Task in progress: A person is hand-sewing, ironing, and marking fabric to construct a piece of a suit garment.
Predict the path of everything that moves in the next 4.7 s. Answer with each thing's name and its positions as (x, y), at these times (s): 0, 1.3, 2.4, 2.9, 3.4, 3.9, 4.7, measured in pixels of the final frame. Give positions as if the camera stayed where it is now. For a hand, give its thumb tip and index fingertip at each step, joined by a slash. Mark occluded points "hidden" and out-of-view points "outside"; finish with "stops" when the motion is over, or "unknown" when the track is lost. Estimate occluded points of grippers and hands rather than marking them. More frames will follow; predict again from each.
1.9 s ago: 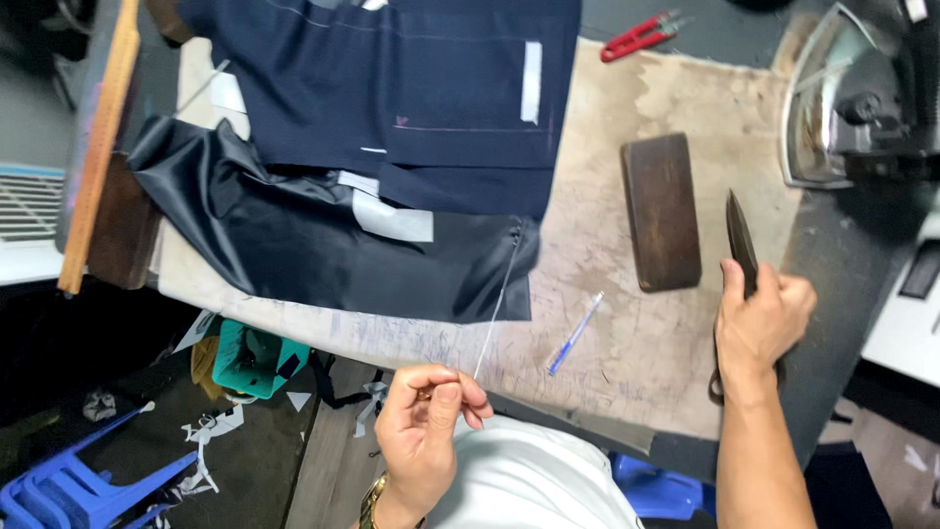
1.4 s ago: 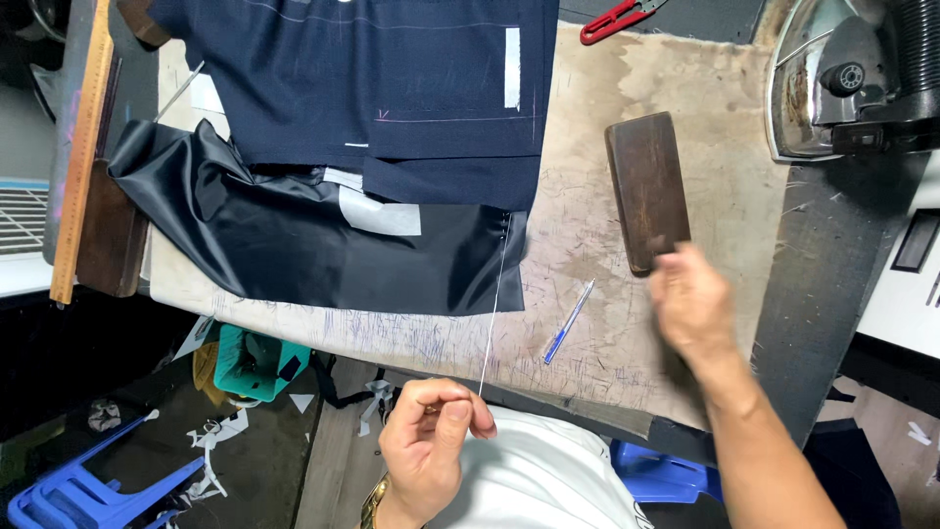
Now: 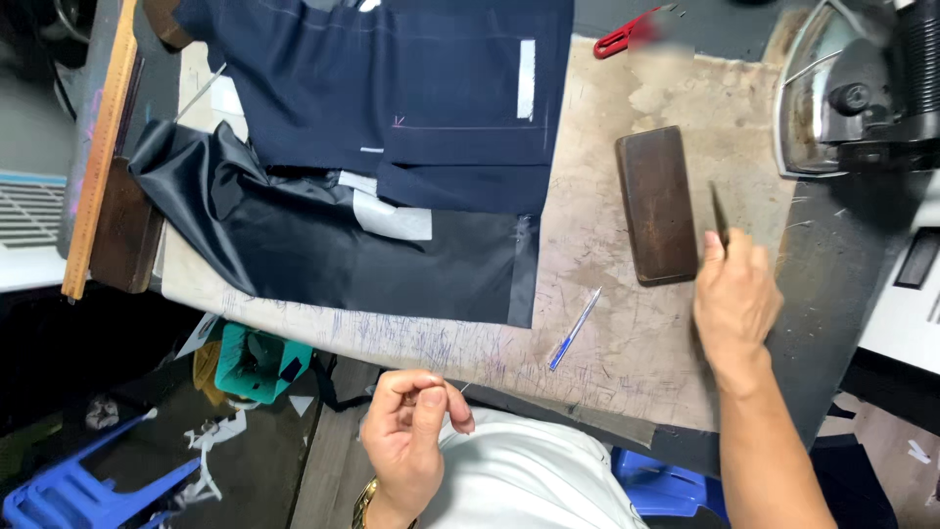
large dark tailor's shears: (727, 272) hidden (766, 296) stops
needle with white thread: hidden hidden (173, 455) (177, 475) (306, 429) (277, 442) (233, 461)
left hand: (435, 393)/(437, 391) (441, 355)/(451, 354) (13, 365)/(22, 362) (100, 364)/(104, 366) (246, 433)/(253, 431) outside (141, 309)/(142, 308)
right hand: (704, 241)/(717, 242) (665, 79)/(676, 93) outside/(287, 495) outside (352, 440)/(353, 416) (359, 410)/(362, 416) outside

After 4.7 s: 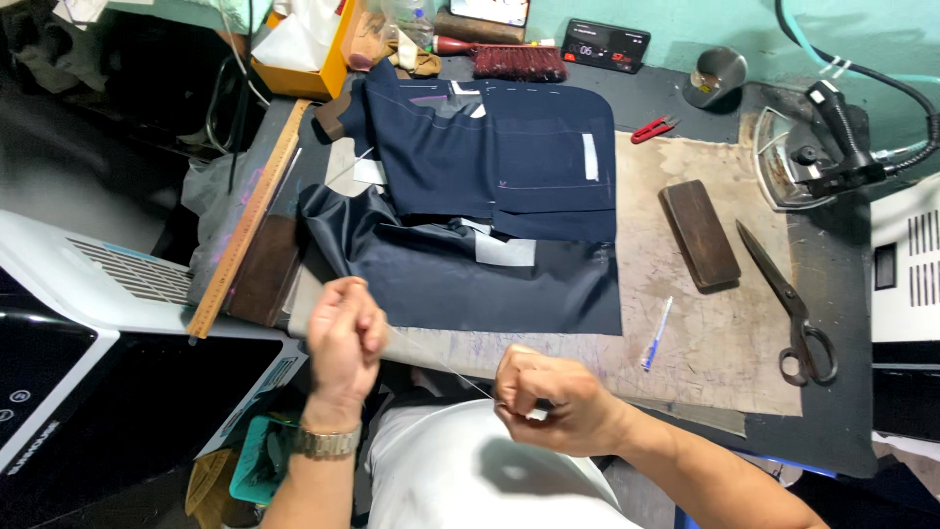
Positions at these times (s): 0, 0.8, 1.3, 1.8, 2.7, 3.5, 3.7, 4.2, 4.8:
needle with white thread: (467, 382) (265, 248) (213, 223) hidden hidden hidden hidden hidden hidden
dark wooden clapper block: (699, 237) (699, 237) (699, 237) (699, 237) (699, 237) (699, 237) (698, 230) (643, 329) (559, 364)
steam iron: (811, 151) (811, 151) (811, 151) (811, 151) (811, 151) (811, 151) (811, 151) (811, 151) (809, 203)
dark satin lining fabric: (458, 276) (458, 276) (458, 276) (458, 276) (436, 284) (420, 287) stops
blue and white pen: (656, 334) (656, 334) (656, 334) (656, 334) (656, 334) (728, 337) (747, 347) stops
left hand: (361, 288)/(363, 287) (182, 210)/(183, 211) (188, 231)/(201, 226) (210, 225)/(216, 215) (443, 300)/(437, 265) (638, 274)/(655, 264) (687, 252)/(726, 234) (616, 318)/(644, 288) (561, 304)/(559, 307)
right hand: (494, 403)/(537, 413) (432, 304)/(434, 279) (446, 328)/(454, 323) (605, 359)/(616, 352) (588, 354)/(593, 339) (712, 341)/(722, 329) (736, 347)/(744, 339) (801, 180)/(835, 161) (820, 177)/(823, 184)

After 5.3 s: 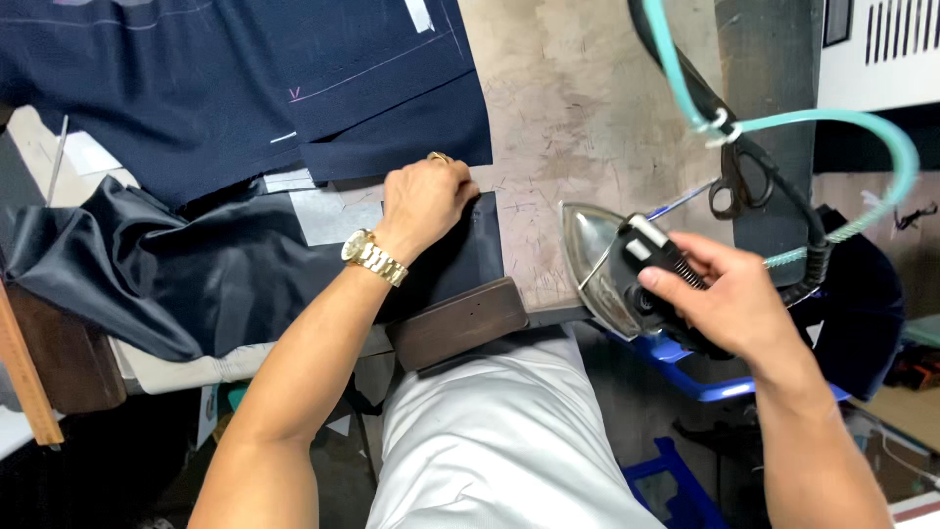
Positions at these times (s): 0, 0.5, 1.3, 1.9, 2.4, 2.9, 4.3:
dark wooden clapper block: (458, 323) (458, 323) (454, 321) (485, 238) (376, 275) (547, 184) (564, 76)
steam iron: (639, 279) (569, 242) (489, 209) (629, 99) outside outside outside
left hand: (471, 186)/(455, 195) (462, 208)/(442, 209) (471, 356)/(471, 322) (505, 261)/(483, 236) (413, 272)/(372, 270) (571, 211)/(549, 180) (367, 267)/(340, 243)
right hand: (648, 273)/(654, 237) (558, 265)/(580, 235) (467, 237)/(508, 209) (624, 81)/(670, 54) outside unknown

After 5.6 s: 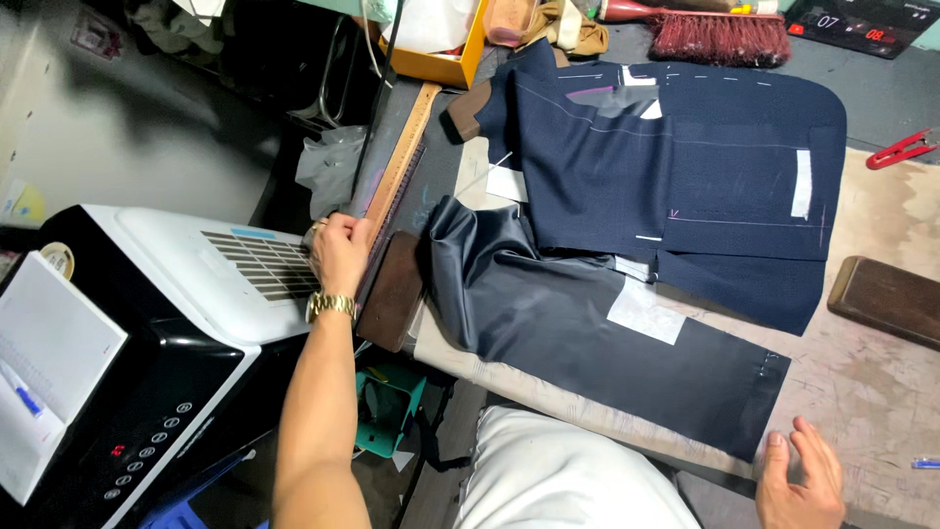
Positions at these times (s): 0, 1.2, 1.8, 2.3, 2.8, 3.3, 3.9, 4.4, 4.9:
blue and white pen: (925, 464) (925, 464) outside (910, 440) (889, 484) (907, 503) (873, 460) (900, 483) (860, 463)
clear plastic ruler: (399, 198) (396, 198) (526, 282) (654, 366) (771, 411) (782, 413) (745, 354) stops
left hand: (365, 228)/(358, 232) (391, 232)/(375, 228) (385, 217)/(380, 210) (651, 366)/(646, 368) (673, 384)/(674, 391) (653, 358)/(650, 368) (643, 325)/(644, 321) (693, 380)/(690, 352) (699, 377)/(688, 346)
right hand: (782, 432)/(792, 432) (779, 439)/(784, 430) (915, 474)/(926, 484) (933, 472)/outside (919, 485)/(906, 494) (916, 483)/(899, 487) (887, 430)/(867, 442) (922, 452)/(925, 445) (852, 425)/(876, 428)

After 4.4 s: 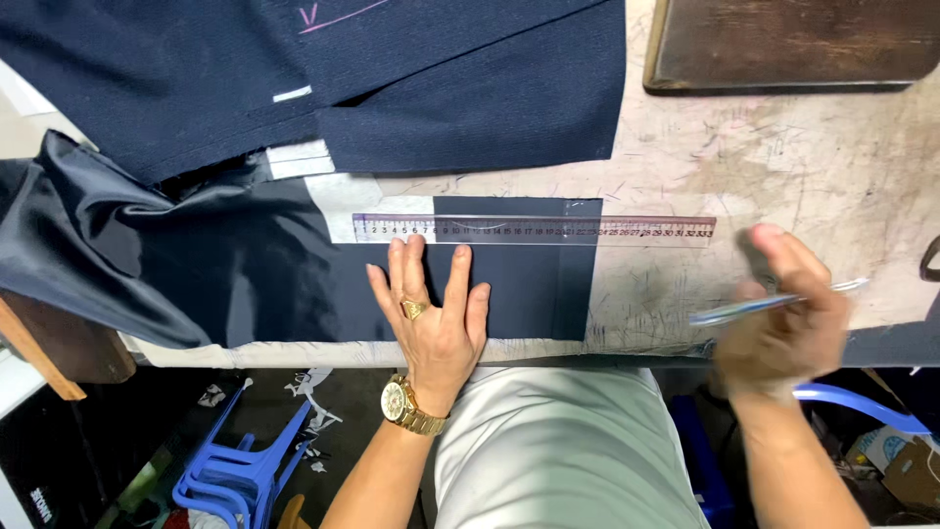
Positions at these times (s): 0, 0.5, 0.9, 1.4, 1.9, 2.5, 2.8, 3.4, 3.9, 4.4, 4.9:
blue and white pen: (778, 303) (725, 303) (716, 303) (710, 300) (718, 302) (731, 321) (735, 323) stops
left hand: (483, 285)/(468, 249) (487, 281)/(463, 242) (483, 275)/(456, 232) stops
right hand: (793, 289)/(798, 277) (692, 286)/(725, 280) (693, 284)/(718, 285) (691, 281)/(716, 283) (697, 276)/(718, 285) (703, 279)/(720, 287) (705, 277)/(721, 289) (693, 268)/(712, 282) (707, 276)/(721, 286) stops

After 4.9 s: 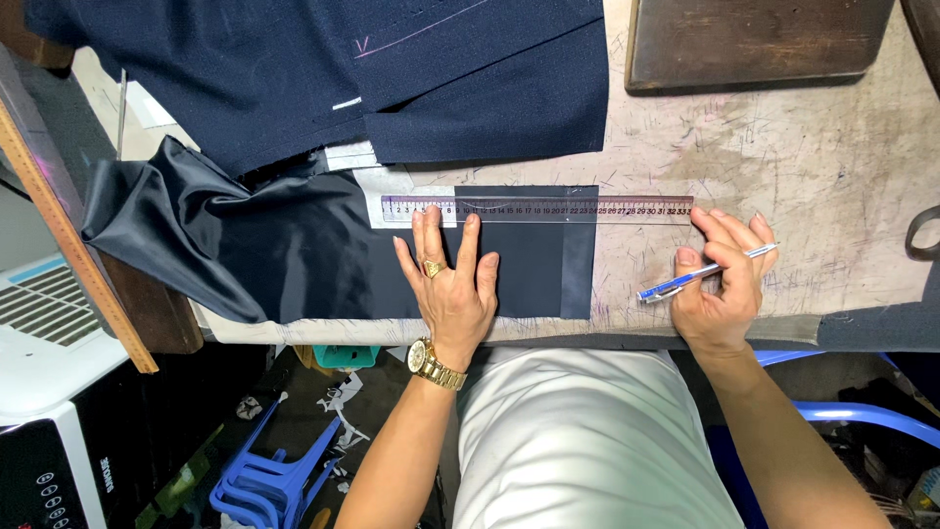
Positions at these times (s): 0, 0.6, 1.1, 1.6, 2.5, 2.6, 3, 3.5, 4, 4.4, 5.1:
blue and white pen: (708, 272) (708, 273) (709, 272) (601, 287) (587, 272) (590, 272) (587, 276) (596, 285) (514, 212) (414, 185) (406, 189)
clear plastic ruler: (538, 209) (539, 210) (539, 210) (537, 210) (533, 212) (531, 211) (530, 211) (529, 213) (520, 216) stops
left hand: (491, 252)/(475, 217) (491, 251)/(476, 216) (491, 251)/(476, 216) (490, 251)/(476, 217) (516, 252)/(503, 212) (516, 253)/(502, 213) (515, 255)/(501, 211) (515, 257)/(502, 210) (513, 264)/(493, 216) (512, 256)/(484, 223) (506, 263)/(492, 231)
right hand: (691, 249)/(702, 259) (692, 249)/(704, 259) (692, 247)/(703, 257) (565, 274)/(584, 271) (561, 260)/(575, 256) (562, 263)/(576, 257) (566, 258)/(572, 260) (570, 268)/(580, 266) (471, 211)/(464, 202) (393, 200)/(388, 198) (381, 199)/(390, 200)

